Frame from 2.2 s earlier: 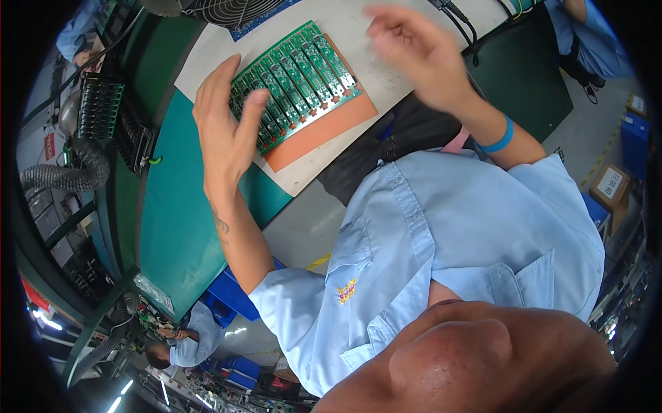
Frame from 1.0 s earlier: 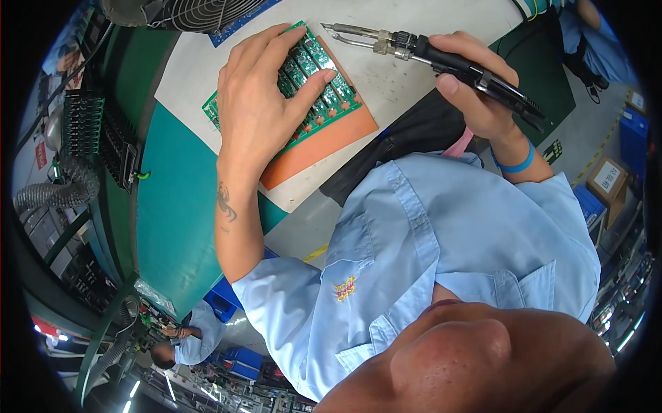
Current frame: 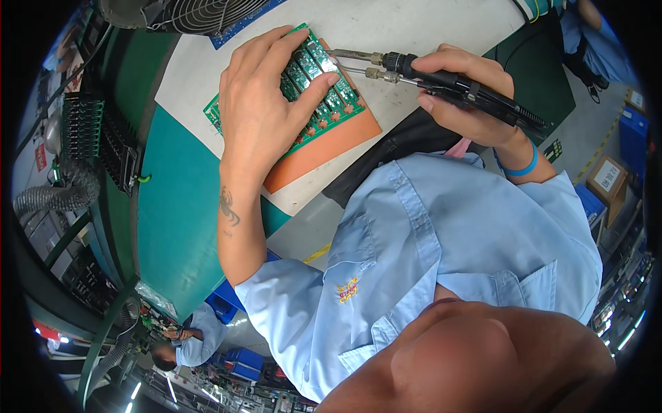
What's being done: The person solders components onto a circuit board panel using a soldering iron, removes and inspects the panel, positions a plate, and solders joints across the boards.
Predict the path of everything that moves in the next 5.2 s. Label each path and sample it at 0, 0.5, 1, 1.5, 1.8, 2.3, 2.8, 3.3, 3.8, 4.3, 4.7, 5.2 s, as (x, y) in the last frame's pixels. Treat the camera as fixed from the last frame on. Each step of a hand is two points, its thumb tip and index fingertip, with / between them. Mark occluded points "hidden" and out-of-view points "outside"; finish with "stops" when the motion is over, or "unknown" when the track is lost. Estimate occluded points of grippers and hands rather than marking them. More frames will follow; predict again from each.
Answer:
black soldering iron with solder feeder: (443, 83) (449, 77) (438, 98) (434, 93) (435, 92) (426, 94) (419, 92) (425, 93) (409, 93) (409, 92) (417, 94) (400, 94)
right hand: (427, 101)/(412, 65) (435, 105)/(425, 64) (424, 120)/(407, 88) (419, 113)/(400, 81) (422, 111)/(402, 79) (416, 113)/(393, 82) (409, 108)/(383, 79) (418, 111)/(392, 80) (398, 110)/(371, 82) (397, 109)/(371, 81) (404, 111)/(378, 82) (393, 109)/(361, 84)

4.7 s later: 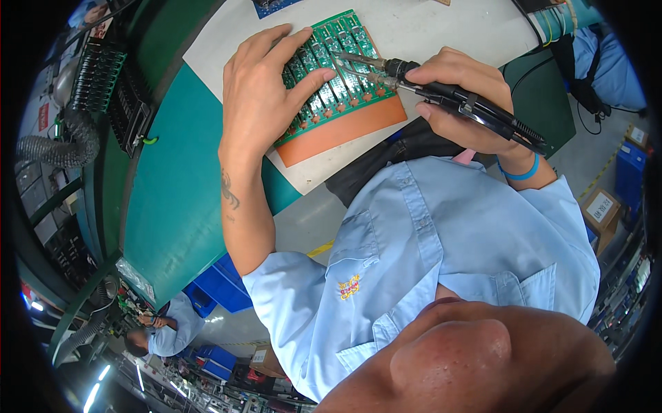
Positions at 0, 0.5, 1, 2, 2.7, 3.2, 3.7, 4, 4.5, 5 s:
green circuit board panel: (314, 77) (319, 79) (319, 77) (319, 77) (320, 75) (322, 73) (325, 73) stops
black soldering iron with solder feeder: (444, 93) (430, 91) (429, 88) (418, 86) (420, 86) (416, 87) (415, 86) (415, 86) (411, 91) (398, 85)
left hand: (327, 74)/(306, 36) (322, 79)/(303, 44) (322, 78)/(303, 44) (310, 79)/(293, 46) (310, 78)/(293, 45) (302, 80)/(288, 47) (304, 82)/(288, 50) (303, 80)/(287, 49) (300, 81)/(281, 49) (295, 81)/(276, 53)
right hand: (425, 110)/(408, 78) (415, 107)/(392, 78) (413, 105)/(390, 77) (404, 104)/(377, 76) stops

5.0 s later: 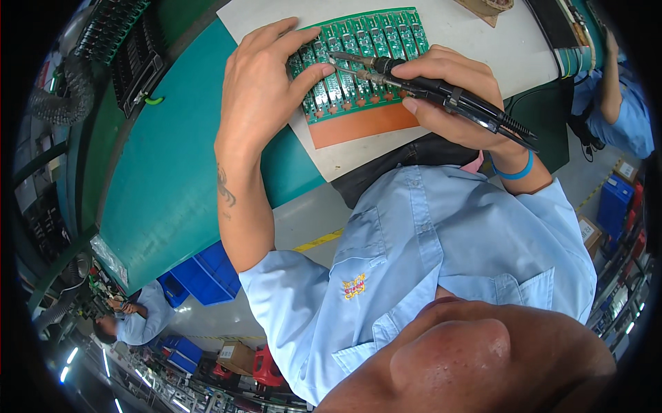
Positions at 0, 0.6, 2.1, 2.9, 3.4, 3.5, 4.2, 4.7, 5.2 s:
green circuit board panel: (359, 63) (359, 63) (360, 65) (360, 63) (362, 62) (361, 62) (364, 60) (353, 61) (335, 54)
orange backing plate: (369, 123) (369, 123) (369, 123) (369, 123) (369, 123) (369, 123) (369, 123) (369, 123) (391, 100)
black soldering iron with solder feeder: (433, 91) (481, 74) (425, 97) (431, 100) (420, 97) (417, 95) (424, 98) (532, 55) (500, 50)
left hand: (326, 68)/(311, 36) (323, 70)/(310, 37) (305, 80)/(293, 50) (305, 80)/(292, 49) (304, 81)/(291, 46) (303, 82)/(290, 47) (307, 83)/(292, 47) (289, 84)/(276, 51) (383, 121)/(375, 91)
right hand: (417, 105)/(396, 76) (455, 100)/(454, 64) (406, 114)/(387, 85) (412, 115)/(394, 86) (405, 114)/(383, 86) (403, 112)/(378, 84) (410, 112)/(386, 84) (495, 38)/(507, 19) (472, 40)/(485, 18)

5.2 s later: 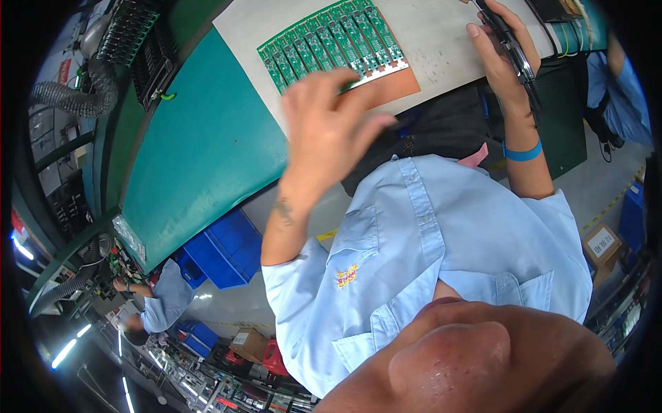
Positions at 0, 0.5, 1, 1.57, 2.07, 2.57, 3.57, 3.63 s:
orange backing plate: (381, 91) (305, 111) (350, 116) (345, 120) (344, 122) (281, 89) (277, 40) (277, 40)
black soldering iron with solder feeder: (505, 39) (500, 43) (502, 81) (482, 107) (488, 106) (505, 48) (460, 126) (459, 126)
left hand: (381, 113)/(371, 83) (410, 138)/(399, 105) (369, 82)/(367, 52) (360, 67)/(381, 42) (362, 68)/(381, 45) (382, 91)/(377, 46) (329, 102)/(295, 68) (330, 101)/(299, 68)
right hand: (474, 30)/(486, 7) (470, 35)/(479, 11) (478, 87)/(482, 51) (463, 118)/(456, 85) (469, 114)/(464, 82) (458, 43)/(463, 15) (447, 141)/(431, 112) (445, 142)/(430, 114)

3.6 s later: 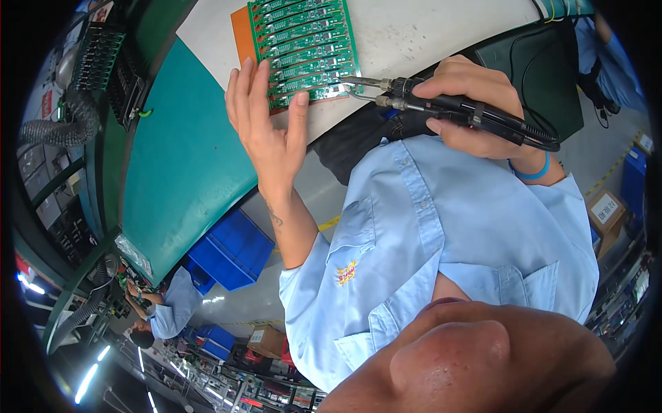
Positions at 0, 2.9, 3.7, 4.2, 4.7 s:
black soldering iron with solder feeder: (450, 105) (464, 93) (461, 84) (455, 81) (469, 77)
right hand: (437, 124)/(417, 95) (448, 114)/(429, 79) (449, 104)/(428, 67) (440, 103)/(420, 68) (450, 95)/(433, 56)

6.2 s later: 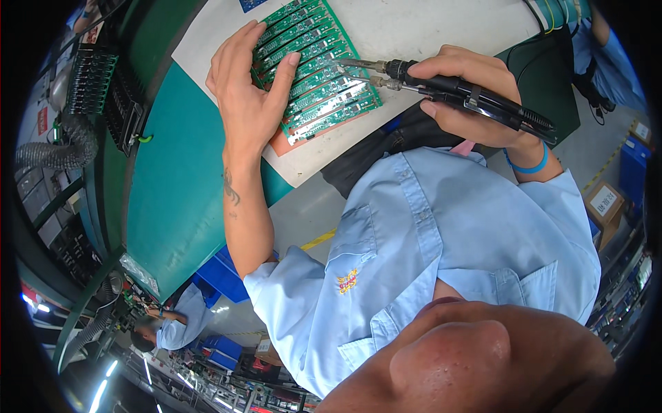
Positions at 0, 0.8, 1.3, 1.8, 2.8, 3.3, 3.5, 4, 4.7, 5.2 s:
orange backing plate: (280, 144) (279, 143) (279, 143) (280, 142) (248, 72) stops
black soldering iron with solder feeder: (447, 89) (485, 48) (450, 83) (450, 85) (469, 40) (456, 84) (451, 84) (450, 84) (460, 83) (451, 72)
right hand: (433, 109)/(411, 74) (455, 66)/(451, 21) (436, 105)/(414, 71) (438, 106)/(416, 71) (438, 63)/(435, 11) (443, 109)/(422, 64) (438, 109)/(416, 72) (440, 108)/(416, 73) (446, 107)/(423, 71) (441, 98)/(418, 59)

